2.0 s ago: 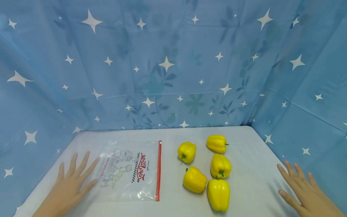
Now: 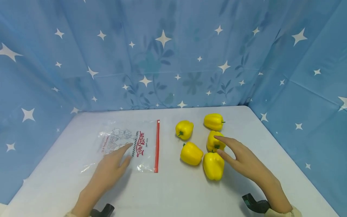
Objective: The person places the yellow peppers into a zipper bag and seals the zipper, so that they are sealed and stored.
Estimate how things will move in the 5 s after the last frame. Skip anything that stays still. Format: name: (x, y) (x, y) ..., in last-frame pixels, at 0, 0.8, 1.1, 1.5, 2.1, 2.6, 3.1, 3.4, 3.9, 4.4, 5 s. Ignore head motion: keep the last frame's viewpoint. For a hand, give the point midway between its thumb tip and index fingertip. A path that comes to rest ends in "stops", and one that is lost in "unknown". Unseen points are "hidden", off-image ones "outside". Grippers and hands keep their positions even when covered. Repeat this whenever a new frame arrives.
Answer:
yellow bell pepper: (191, 154) (191, 154) (191, 154) (189, 154) (188, 153) (181, 148) (176, 147) (171, 144) (164, 140) (158, 141) (156, 143)
left hand: (134, 150) (150, 146) (155, 147) (155, 149) (156, 150) (156, 150) (156, 155) (156, 155) (156, 157) (154, 157) (146, 151)
right hand: (220, 145) (198, 142) (192, 145) (188, 150) (187, 149) (182, 143) (180, 141) (178, 140) (172, 137) (166, 138) (163, 142)

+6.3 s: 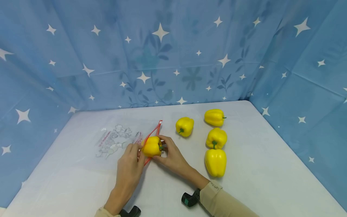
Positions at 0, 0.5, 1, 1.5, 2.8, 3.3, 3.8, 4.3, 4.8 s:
yellow bell pepper: (152, 146) (152, 147) (148, 145) (145, 142) (132, 142) stops
yellow bell pepper: (185, 127) (185, 127) (185, 127) (185, 127) (183, 127) (184, 127) (184, 126) (178, 125) (172, 125)
left hand: (144, 152) (149, 152) (154, 152) (153, 153) (149, 152) stops
right hand: (158, 147) (155, 147) (156, 146) (155, 151) (183, 124) (186, 125) (186, 126) (182, 125) (180, 124)

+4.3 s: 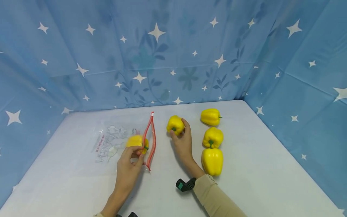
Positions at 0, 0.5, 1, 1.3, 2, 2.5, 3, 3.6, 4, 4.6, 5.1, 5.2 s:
yellow bell pepper: (175, 125) (169, 125) (166, 127) (161, 131) (156, 137) (153, 140) (151, 139) (145, 143) (142, 144) (139, 145) (136, 145) (135, 145)
right hand: (179, 125) (176, 124) (176, 123) (171, 126) (166, 131) (163, 133) (161, 134) (157, 139) (155, 141) (153, 142) (150, 143) (150, 144)

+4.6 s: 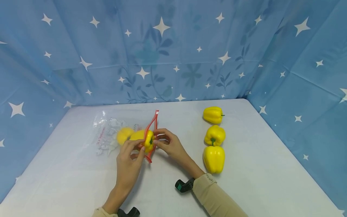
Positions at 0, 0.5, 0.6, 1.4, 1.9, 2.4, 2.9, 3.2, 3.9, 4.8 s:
yellow bell pepper: (142, 140) (138, 141) (137, 141) (135, 142) (136, 142) (131, 144) stops
right hand: (155, 138) (153, 140) (152, 140) (149, 143) (150, 144) (148, 145) (148, 143) (153, 140) (184, 132) (230, 105)

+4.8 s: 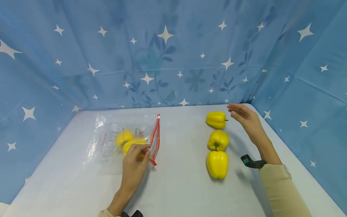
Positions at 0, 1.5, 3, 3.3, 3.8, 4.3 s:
yellow bell pepper: (216, 120) (215, 120) (198, 118) (186, 126) (174, 137) (166, 142)
right hand: (233, 109) (222, 118) (207, 117) (195, 125) (181, 135) (173, 138)

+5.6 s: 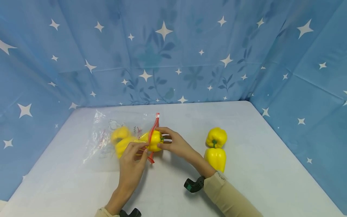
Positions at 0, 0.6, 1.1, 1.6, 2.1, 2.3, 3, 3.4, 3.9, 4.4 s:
yellow bell pepper: (151, 141) (145, 141) (143, 141) (140, 142) (133, 145) (132, 146) (124, 148) stops
right hand: (158, 138) (153, 139) (151, 139) (149, 143) (147, 146) (146, 147) (146, 149) (146, 149) (148, 148) (157, 141)

